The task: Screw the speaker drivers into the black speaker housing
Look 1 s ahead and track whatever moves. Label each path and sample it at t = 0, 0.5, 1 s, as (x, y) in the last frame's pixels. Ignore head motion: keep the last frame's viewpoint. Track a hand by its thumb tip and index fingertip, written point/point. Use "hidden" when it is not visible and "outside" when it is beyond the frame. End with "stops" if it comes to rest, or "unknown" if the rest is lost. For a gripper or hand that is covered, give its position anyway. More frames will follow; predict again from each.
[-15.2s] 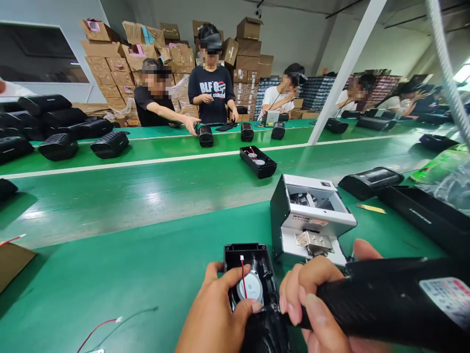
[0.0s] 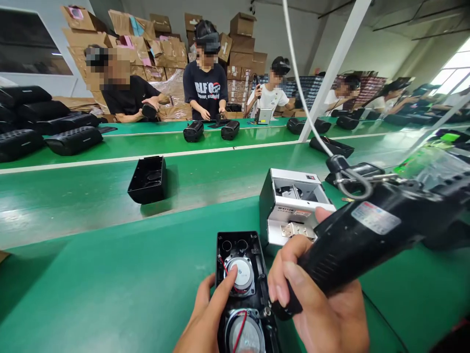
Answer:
black electric screwdriver: (356, 245) (416, 267) (414, 192)
right hand: (291, 258)/(317, 219) (343, 244)/(404, 204) (326, 204)/(349, 197)

